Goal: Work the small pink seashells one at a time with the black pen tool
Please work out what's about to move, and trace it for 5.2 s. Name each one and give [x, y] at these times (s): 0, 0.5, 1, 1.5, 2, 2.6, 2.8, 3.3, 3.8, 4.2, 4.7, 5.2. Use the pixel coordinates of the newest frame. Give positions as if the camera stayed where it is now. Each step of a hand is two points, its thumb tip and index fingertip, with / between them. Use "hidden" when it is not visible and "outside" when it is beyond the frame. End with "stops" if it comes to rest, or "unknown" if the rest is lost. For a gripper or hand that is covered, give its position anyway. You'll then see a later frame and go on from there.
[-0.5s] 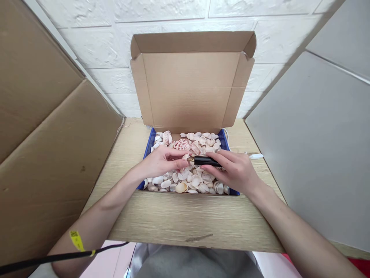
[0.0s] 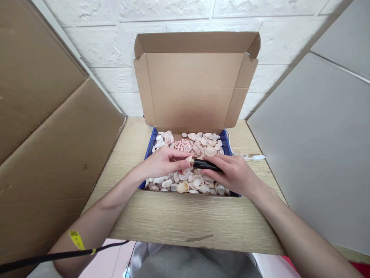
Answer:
black pen-shaped rotary tool: [208, 165] [209, 162] [210, 162] [211, 161] [209, 164] [211, 158] [214, 154] [215, 152] stops
small pink seashell: [189, 161] [189, 160] [190, 160] [191, 157] [190, 157] [187, 150] [181, 145] [185, 149] stops
left hand: [191, 165]/[199, 159] [187, 163]/[198, 145] [187, 165]/[198, 151] [189, 159]/[196, 149] [192, 160]/[192, 166] [191, 154]/[190, 156] [187, 145]/[186, 151] [189, 155]/[192, 150] [190, 156]/[193, 145] [190, 157]/[192, 150] stops
right hand: [203, 171]/[203, 160] [204, 167]/[206, 157] [205, 167]/[206, 158] [206, 166]/[206, 157] [205, 169]/[205, 158] [206, 162]/[209, 153] [208, 160]/[211, 150] [209, 157]/[212, 147] [212, 155]/[214, 145] stops

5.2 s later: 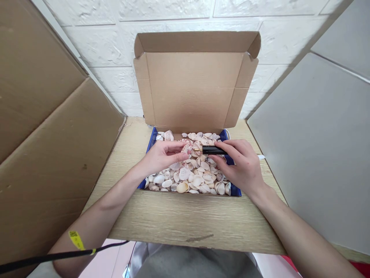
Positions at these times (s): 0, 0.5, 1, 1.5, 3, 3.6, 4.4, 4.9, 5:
black pen-shaped rotary tool: [217, 151] [218, 150] [216, 155] [217, 153] [217, 155] [215, 158] [213, 161] [211, 162] [210, 163]
small pink seashell: [187, 150] [187, 153] [187, 152] [187, 153] [187, 153] [188, 154] [188, 156] stops
left hand: [192, 157]/[194, 152] [191, 162]/[192, 157] [191, 158]/[190, 159] [191, 162]/[192, 157] [192, 161]/[192, 154] [192, 162]/[193, 153] [192, 166]/[193, 158] [192, 169]/[194, 159] [193, 171]/[194, 161]
right hand: [213, 154]/[213, 144] [216, 154]/[214, 143] [210, 158]/[213, 151] [214, 155]/[215, 148] [211, 158]/[212, 148] [209, 162]/[210, 153] [208, 165]/[207, 155] [205, 167]/[206, 157] [204, 168]/[206, 157]

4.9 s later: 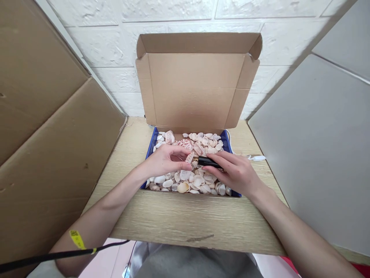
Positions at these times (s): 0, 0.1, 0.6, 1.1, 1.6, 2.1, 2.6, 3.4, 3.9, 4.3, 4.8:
black pen-shaped rotary tool: [212, 162] [211, 163] [210, 163] [211, 162] [212, 162] [214, 156] stops
small pink seashell: [190, 158] [190, 158] [191, 156] [192, 156] [192, 156] [188, 150] [187, 149] [188, 151] [188, 160] [189, 155] [188, 155]
left hand: [193, 169]/[195, 159] [194, 171]/[195, 161] [195, 167]/[194, 155] [194, 167]/[196, 154] [194, 163]/[195, 154] [192, 159]/[191, 149] [191, 156]/[190, 146] [190, 156]/[194, 154] [190, 163]/[195, 162] [191, 161]/[196, 158] [190, 159]/[195, 156]
right hand: [206, 167]/[207, 157] [205, 168]/[207, 158] [203, 169]/[203, 157] [205, 167]/[204, 157] [206, 166]/[205, 156] [208, 161]/[208, 151] [208, 161]/[206, 150] [210, 159]/[209, 150] [208, 163]/[205, 153] stops

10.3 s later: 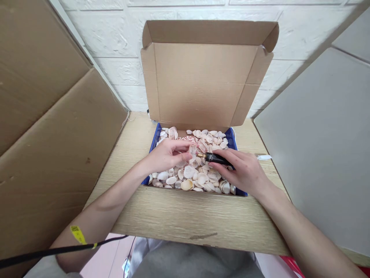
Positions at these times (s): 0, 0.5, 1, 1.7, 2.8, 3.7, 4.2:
left hand: [194, 157]/[201, 147] [196, 161]/[201, 149] [195, 160]/[198, 146] [196, 157]/[198, 147] [197, 168]/[198, 156] [199, 163]/[197, 153] [198, 165]/[195, 154]

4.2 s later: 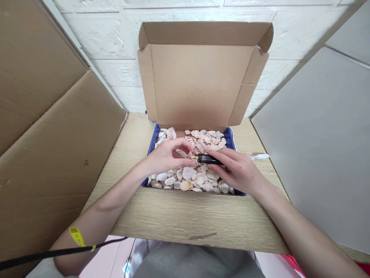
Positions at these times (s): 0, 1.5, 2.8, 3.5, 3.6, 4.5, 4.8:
black pen-shaped rotary tool: [212, 160] [219, 152] stops
small pink seashell: [192, 155] [189, 145] [189, 145] [189, 144] [189, 144] [189, 145] [191, 149]
left hand: [197, 166]/[193, 154] [194, 151]/[194, 143] [193, 149]/[197, 141] [193, 150]/[197, 142] [193, 148]/[197, 142] [194, 151]/[197, 144] [194, 155]/[198, 152]
right hand: [211, 165]/[206, 152] [215, 157]/[212, 145] stops

